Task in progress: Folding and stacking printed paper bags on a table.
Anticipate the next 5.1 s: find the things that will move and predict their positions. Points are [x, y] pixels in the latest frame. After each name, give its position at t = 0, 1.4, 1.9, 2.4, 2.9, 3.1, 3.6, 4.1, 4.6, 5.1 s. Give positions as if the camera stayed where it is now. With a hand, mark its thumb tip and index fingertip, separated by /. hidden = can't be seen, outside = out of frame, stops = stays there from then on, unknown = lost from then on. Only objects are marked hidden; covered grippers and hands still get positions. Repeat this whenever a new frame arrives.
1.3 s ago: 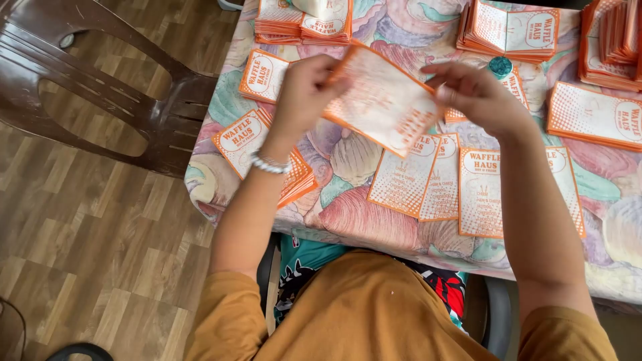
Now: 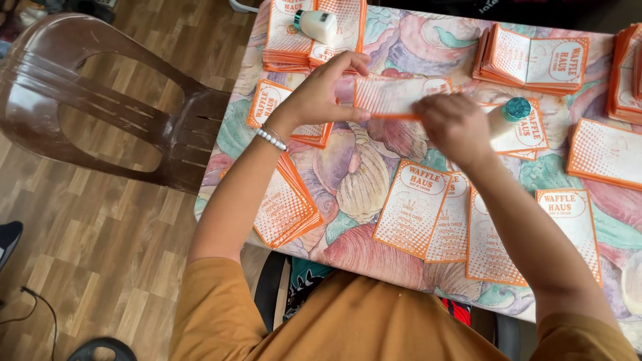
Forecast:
orange and white Waffle Haus paper bag: [403, 97] [398, 119] [393, 120] [399, 122] [399, 122] [399, 122] [399, 122] [399, 122] [403, 121] [405, 123]
left hand: [367, 119]/[363, 79] [358, 146]/[386, 101] [357, 147]/[375, 114] [400, 121]/[395, 93] [396, 122]/[393, 91] [389, 131]/[389, 96] [380, 149]/[387, 92] [395, 140]/[379, 97] [395, 137]/[380, 77] [372, 149]/[392, 85]
right hand: [420, 110]/[415, 111] [402, 157]/[399, 89] [392, 126]/[396, 94] [395, 125]/[397, 94] [397, 124]/[400, 93] [400, 130]/[402, 94] [437, 148]/[435, 135] [449, 163]/[430, 153] [436, 153]/[450, 121] [440, 156]/[447, 108]

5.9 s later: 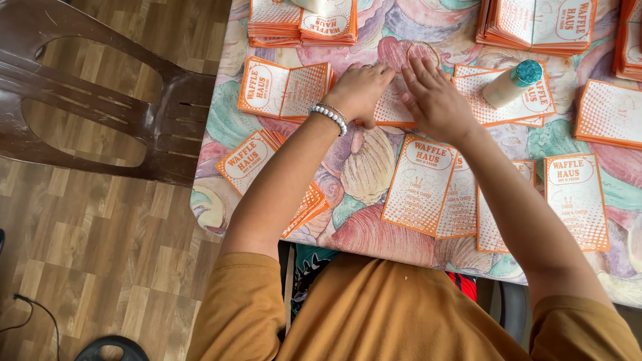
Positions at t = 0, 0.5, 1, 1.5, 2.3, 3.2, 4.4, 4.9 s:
stack of orange and white paper bags: [263, 175] [263, 175] [263, 175] [242, 183] [256, 159] [261, 164] [354, 156] [363, 140]
orange and white Waffle Haus paper bag: hidden hidden hidden hidden hidden hidden [273, 185] [247, 186]
left hand: [367, 128]/[390, 80] [385, 117]/[385, 78] [343, 106]/[343, 54] [255, 190]/[217, 175] [263, 203]/[236, 179] [248, 194]/[245, 185] [261, 208]/[266, 205] [241, 199]/[233, 186]
right hand: [403, 99]/[403, 67] [399, 107]/[401, 74] [406, 99]/[412, 57] [288, 190]/[297, 154] [318, 163]/[320, 144] [333, 165]/[337, 139] [377, 165]/[381, 143] [394, 150]/[400, 127]

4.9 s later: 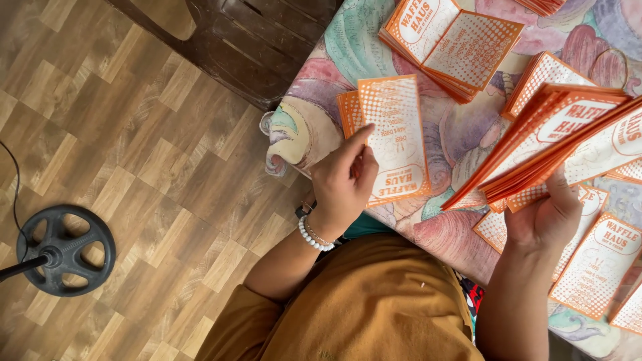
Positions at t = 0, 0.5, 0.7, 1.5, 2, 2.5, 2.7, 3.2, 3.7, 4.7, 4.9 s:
stack of orange and white paper bags: [557, 145] [521, 137] [519, 135] [521, 137] [524, 129] [526, 130] [530, 129] [565, 158] [581, 157] [583, 167] [580, 172]
orange and white Waffle Haus paper bag: [393, 138] [384, 119] [384, 119] hidden hidden hidden hidden hidden hidden hidden hidden
orange and white Waffle Haus paper bag: hidden hidden [420, 124] [398, 125] [359, 110] [359, 110] [359, 110] [359, 110] hidden hidden hidden
orange and white Waffle Haus paper bag: hidden hidden hidden [427, 139] [412, 136] [405, 116] [405, 116] [405, 116] hidden hidden hidden
orange and white Waffle Haus paper bag: hidden hidden hidden hidden hidden hidden [427, 123] [451, 139] [389, 133] [381, 129] [381, 129]
left hand: [365, 148]/[370, 129] [420, 178]/[421, 135] [421, 168]/[417, 153] [405, 170]/[389, 155] [382, 146]/[369, 108] [427, 170]/[419, 122] [430, 156]/[424, 145] [448, 172]/[440, 166] [381, 146]/[385, 118] [428, 161]/[421, 155] [470, 195]/[467, 170]
right hand: [552, 166]/[567, 141] [518, 156]/[533, 130] [504, 158]/[520, 133] [512, 155]/[519, 128] [514, 144]/[527, 118] [514, 149]/[522, 121] [515, 154]/[536, 127] [561, 179]/[581, 152] [570, 178]/[592, 154] [571, 177]/[601, 153] [558, 180]/[588, 156]

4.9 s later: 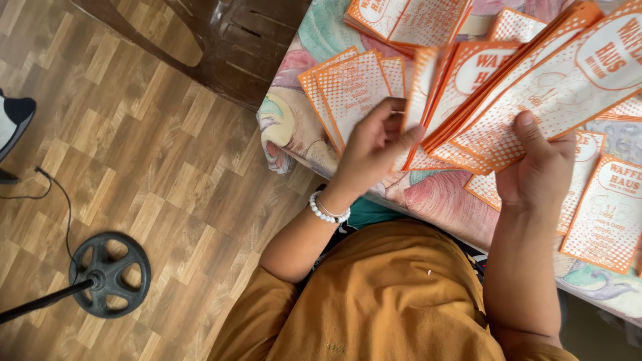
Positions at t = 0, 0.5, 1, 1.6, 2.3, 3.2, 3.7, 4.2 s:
stack of orange and white paper bags: [522, 95] [538, 182] [522, 187] [465, 189] [436, 191] [417, 201] [416, 207] [412, 213]
left hand: [421, 133]/[419, 114] [518, 202]/[509, 157] [487, 193]/[492, 172] [464, 206]/[466, 189] [432, 205]/[431, 180] [415, 213]/[415, 191] [403, 218]/[402, 199] [410, 216]/[409, 202]
right hand: [520, 117]/[546, 90] [509, 186]/[558, 162] [495, 202]/[531, 178] [512, 242]/[516, 225] [517, 240]/[514, 215] [524, 182]/[531, 185] [477, 239]/[478, 227] [493, 228]/[502, 211]

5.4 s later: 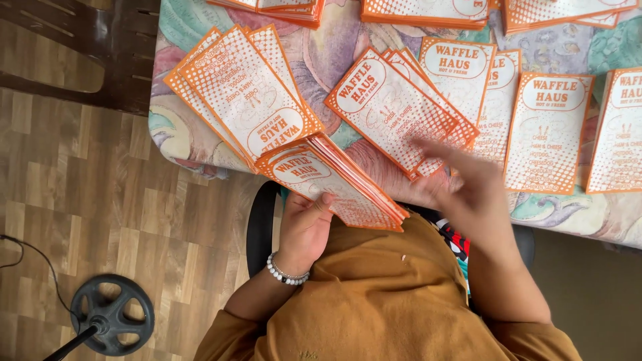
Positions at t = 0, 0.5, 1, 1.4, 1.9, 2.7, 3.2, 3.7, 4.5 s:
stack of orange and white paper bags: [331, 183] [338, 185] [336, 186] [344, 262] [325, 191] [354, 259] [335, 198] [321, 193] [336, 228]
orange and white Waffle Haus paper bag: hidden [369, 165] [371, 156] [457, 110] [403, 118] hidden hidden hidden hidden
orange and white Waffle Haus paper bag: hidden hidden hidden hidden hidden [420, 89] [399, 99] [399, 99] hidden
orange and white Waffle Haus paper bag: hidden hidden hidden hidden hidden hidden hidden [346, 163] [395, 103]
left hand: [329, 194]/[327, 165] [339, 197]/[337, 178] [336, 196]/[333, 179] [302, 247]/[327, 234] [317, 205]/[311, 180] [304, 256]/[333, 243] [326, 206]/[321, 190] [321, 195]/[305, 176] [305, 225]/[312, 215]
right hand: [415, 180]/[415, 145] [398, 205]/[404, 180] [413, 200]/[422, 182] [457, 156]/[505, 131] [445, 151]/[460, 113] [430, 156]/[451, 128] [452, 142]/[480, 110] [399, 201]/[414, 173] [434, 133]/[469, 95]

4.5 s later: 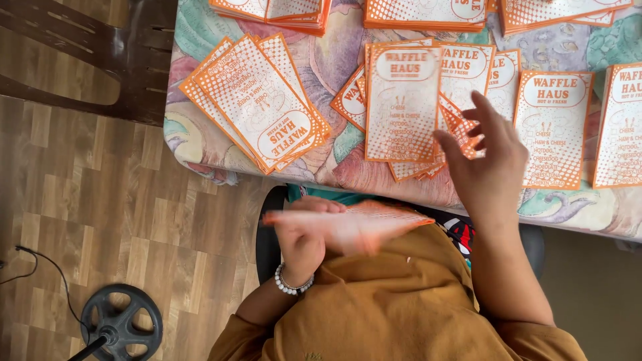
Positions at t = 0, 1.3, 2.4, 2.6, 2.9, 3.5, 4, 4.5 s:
stack of orange and white paper bags: [346, 225] [357, 229] [340, 211] [331, 206] [338, 240] [371, 259] stops
orange and white Waffle Haus paper bag: hidden [358, 187] [411, 118] [411, 118] [411, 118] hidden hidden hidden
orange and white Waffle Haus paper bag: hidden hidden hidden [354, 183] [390, 143] [410, 118] stops
left hand: [315, 222]/[322, 213] [333, 225]/[341, 219] [331, 210]/[328, 211] [330, 202]/[324, 197] [268, 276]/[313, 227] [341, 270]/[349, 269] [344, 270]/[350, 269] [347, 273]/[353, 270]
right hand: [439, 132]/[471, 95] [407, 167]/[399, 168] [413, 225]/[405, 185] [406, 205]/[404, 201] [423, 171]/[428, 174] [440, 135]/[456, 111] stops

